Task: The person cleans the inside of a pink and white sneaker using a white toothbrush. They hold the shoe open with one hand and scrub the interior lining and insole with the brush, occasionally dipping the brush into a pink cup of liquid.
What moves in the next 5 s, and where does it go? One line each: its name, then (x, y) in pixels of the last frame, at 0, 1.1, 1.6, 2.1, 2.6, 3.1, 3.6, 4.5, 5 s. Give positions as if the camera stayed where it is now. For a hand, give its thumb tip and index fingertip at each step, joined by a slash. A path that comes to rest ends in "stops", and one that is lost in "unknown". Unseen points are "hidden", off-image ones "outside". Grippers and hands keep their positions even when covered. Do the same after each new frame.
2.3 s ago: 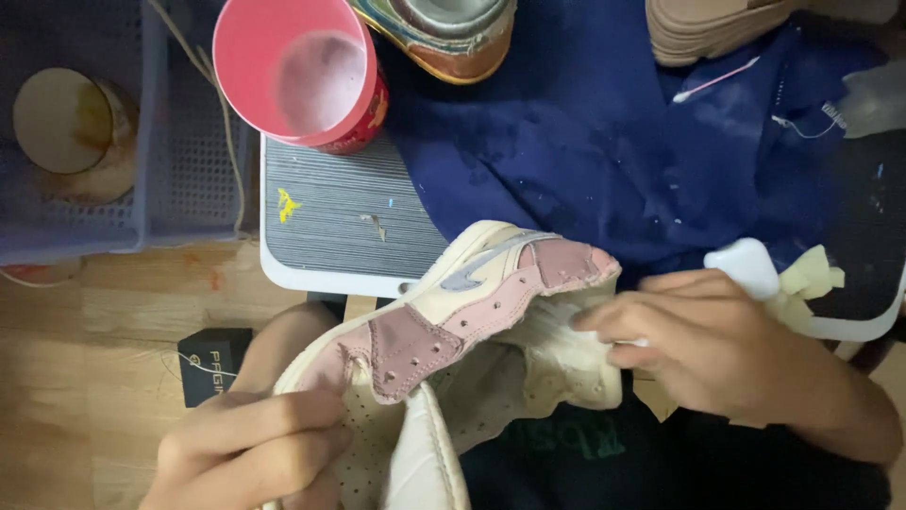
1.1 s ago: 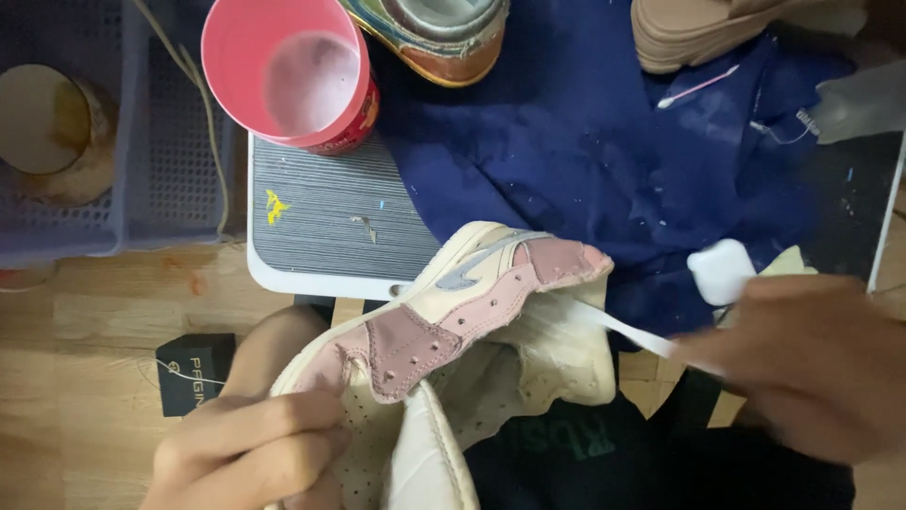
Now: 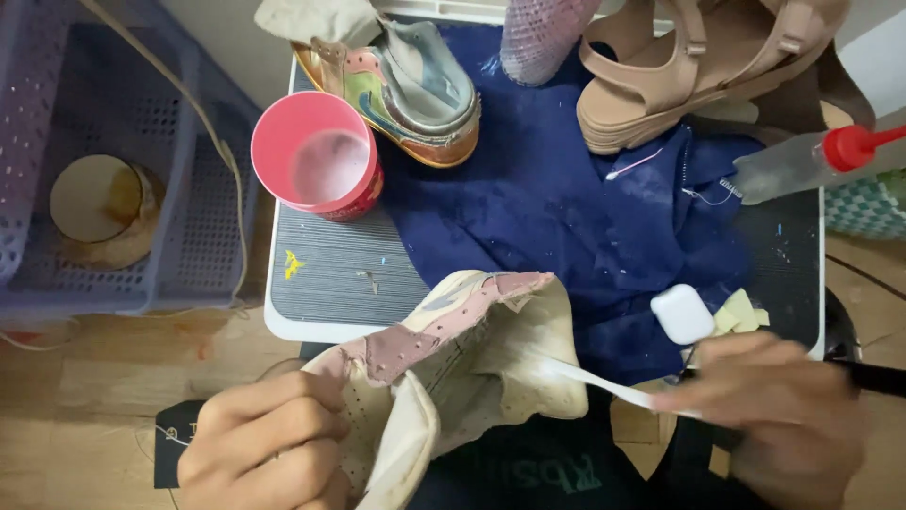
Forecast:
pink and white sneaker: (439, 371) (433, 363) (438, 376) (430, 364) (434, 360) (428, 370) (427, 377) (422, 383) (406, 386)
white toothbrush: (623, 392) (638, 385) (640, 365) (637, 363) (594, 341) (564, 349) (537, 373) hidden hidden
left hand: (353, 415)/(305, 475) (335, 427)/(305, 476) (345, 425)/(293, 491) (335, 404)/(301, 473) (339, 406)/(284, 482) (350, 428)/(304, 477) (332, 425)/(290, 493) (313, 468)/outside (310, 479)/outside
right hand: (753, 419)/(695, 413) (721, 387)/(697, 398) (778, 373)/(712, 379) (657, 359)/(717, 364) (633, 376)/(600, 356) (564, 374)/(602, 373) (532, 375)/(575, 369) (546, 379)/(575, 376) (549, 375)/(580, 372)

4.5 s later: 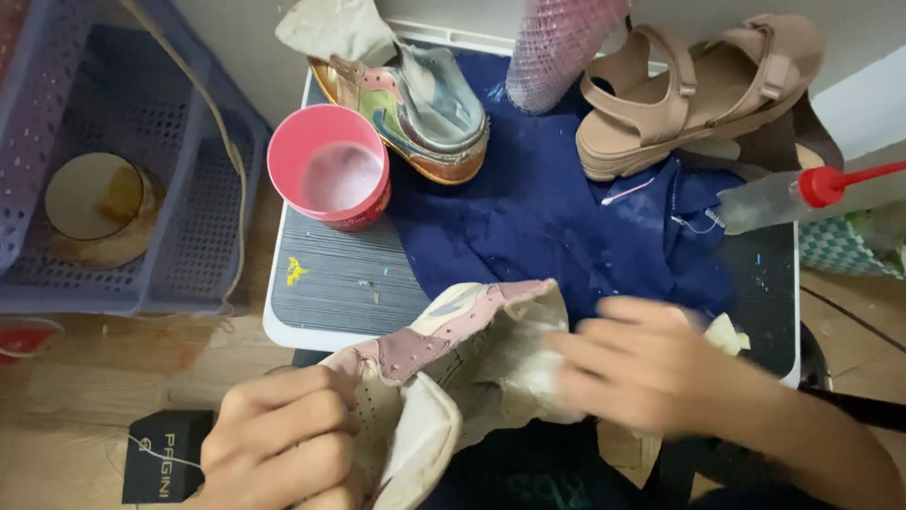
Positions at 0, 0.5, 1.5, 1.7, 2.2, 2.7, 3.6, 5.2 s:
pink and white sneaker: (446, 375) (433, 377) (442, 370) (441, 372) (438, 368) (436, 360) (434, 359) (423, 357)
white toothbrush: hidden hidden (581, 336) (578, 339) (575, 348) (546, 372) (555, 345) (576, 334)
left hand: (347, 449)/(310, 499) (347, 457)/(293, 508) (361, 381)/(315, 456) (347, 384)/(327, 467) (340, 385)/(313, 484) (383, 384)/(313, 481) (359, 387)/(301, 480) (346, 409)/(305, 471)
right hand: (553, 382)/(579, 382) (555, 380)/(583, 379) (614, 381)/(616, 366) (621, 355)/(617, 358) (616, 379)/(584, 354) (553, 371)/(562, 380) (585, 409)/(596, 397) (646, 368)/(633, 365)

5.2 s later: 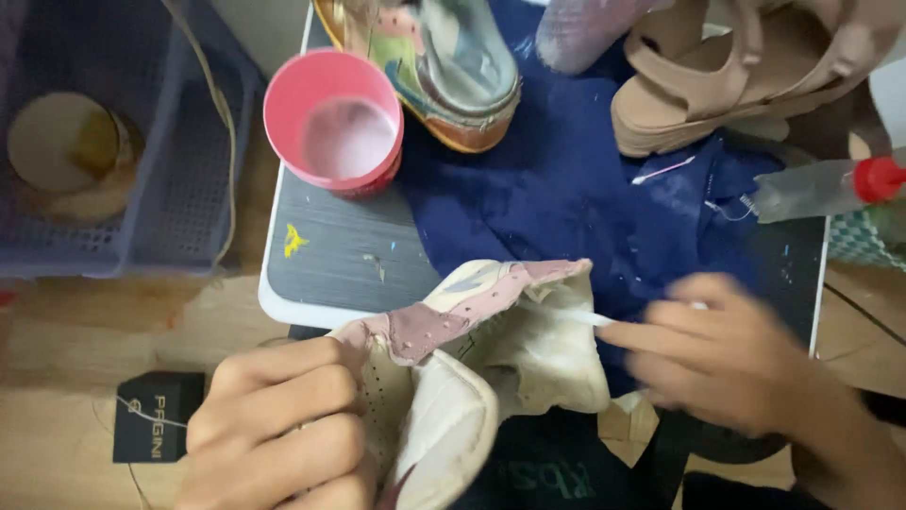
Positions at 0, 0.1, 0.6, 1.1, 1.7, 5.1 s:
pink and white sneaker: (456, 366) (460, 366) (463, 368) (453, 374) (458, 380) (463, 392)
white toothbrush: (595, 320) (647, 309) hidden hidden hidden (617, 348)
left hand: (369, 435)/(315, 493) (374, 433)/(323, 488) (375, 445)/(301, 501) (374, 448)/(309, 502) (374, 459)/(314, 499) (365, 479)/(316, 490)
right hand: (667, 361)/(654, 356) (720, 345)/(685, 352) (606, 367)/(625, 379) (578, 369)/(594, 371) (578, 402)/(610, 394) outside

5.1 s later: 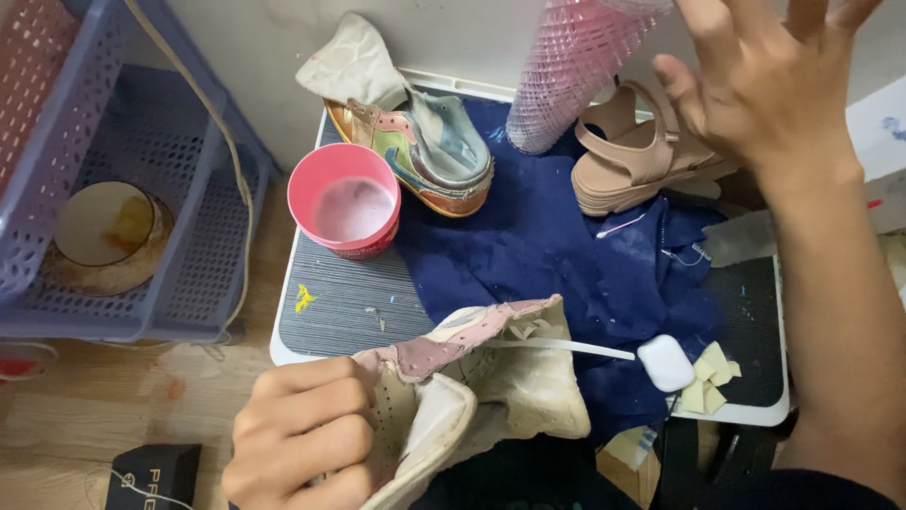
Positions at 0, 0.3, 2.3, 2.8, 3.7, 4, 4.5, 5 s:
white toothbrush: (563, 344) (563, 344) (563, 344) (563, 344) (616, 360) (625, 359) (645, 366) (649, 391)
left hand: (384, 445)/(341, 474) (379, 450)/(334, 479) (375, 446)/(322, 483) (387, 450)/(343, 479) (394, 435)/(340, 479) (396, 426)/(328, 485) (392, 430)/(344, 476) (399, 429)/(351, 485)
right hand: (660, 53)/outside (698, 59)/outside (647, 43)/outside (597, 382)/(604, 326) (620, 403)/(622, 389) (638, 394)/(612, 371) (677, 400)/(647, 387) (702, 416)/(654, 408)

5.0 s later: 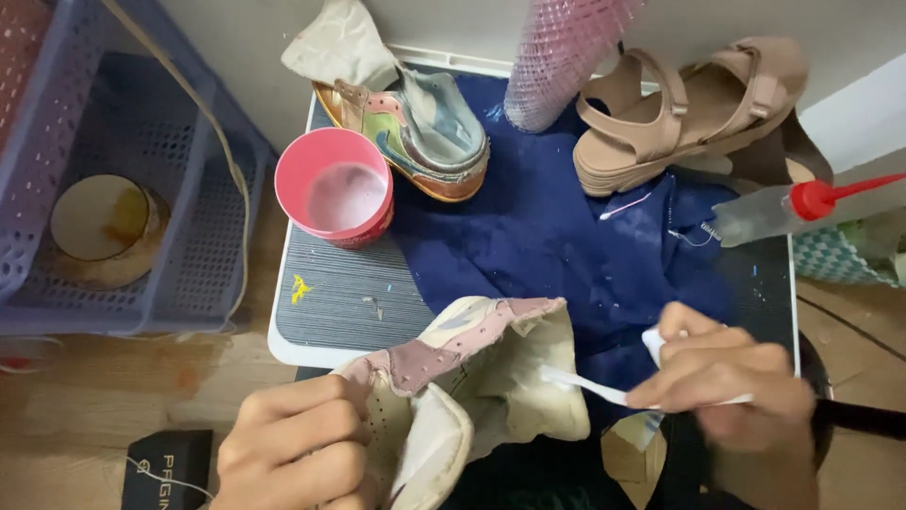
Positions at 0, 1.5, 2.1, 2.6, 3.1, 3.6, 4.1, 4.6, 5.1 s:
pink and white sneaker: (453, 388) (443, 375) (447, 388) (454, 384) (451, 387) (455, 389) (458, 374) stops
white toothbrush: (640, 398) (615, 403) (582, 404) (600, 433) (608, 431) (595, 433) (630, 427) (614, 433) (594, 432)
left hand: (376, 440)/(331, 494) (378, 466)/(339, 502) (368, 417)/(325, 482) (373, 448)/(332, 491) (380, 449)/(347, 466) (384, 436)/(350, 461) (363, 436)/(345, 450) (366, 422)/(336, 445) (376, 424)/(341, 453)
right hand: (700, 417)/(651, 405) (725, 407)/(666, 412) (631, 435)/(595, 429) (684, 479)/(636, 448) outside/(673, 488) (634, 479)/(609, 452) outside/(683, 491) outside/(650, 480) (616, 468)/(607, 458)

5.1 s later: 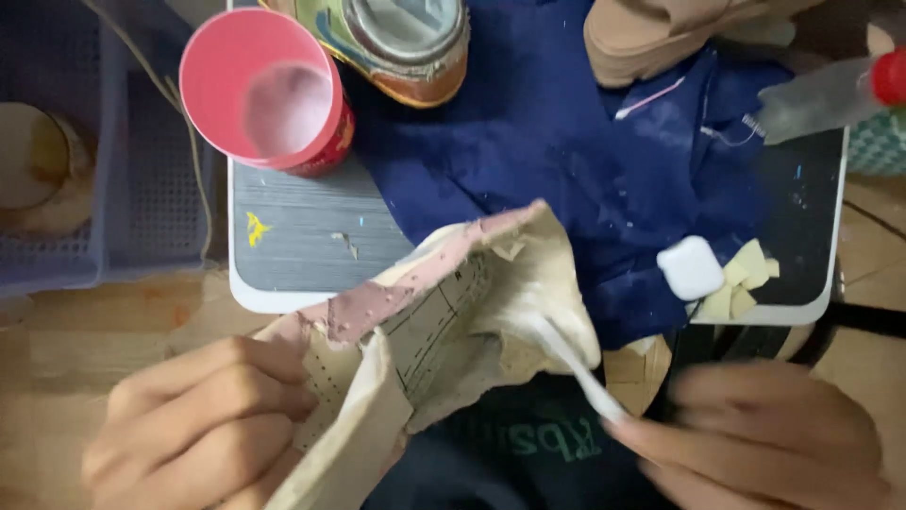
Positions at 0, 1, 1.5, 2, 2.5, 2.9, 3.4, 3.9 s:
pink and white sneaker: (422, 333) (399, 376) (399, 388) (406, 378) (405, 375) (411, 374) stops
white toothbrush: (603, 401) (658, 339) (647, 342) (647, 344) (645, 342) (645, 340) stops
left hand: (316, 416)/(281, 445) (328, 473)/(264, 489) (292, 450)/(264, 489) (290, 460)/(271, 473) (296, 453)/(257, 481) (308, 456)/(268, 478) (299, 472)/(267, 482) (309, 464)/(267, 483)
right hand: (626, 428)/(616, 418) (776, 343)/(715, 339) (757, 365)/(678, 349) (757, 376)/(669, 348) (751, 369)/(667, 347) (751, 368)/(666, 344) (749, 361)/(667, 339) (747, 357)/(667, 336)

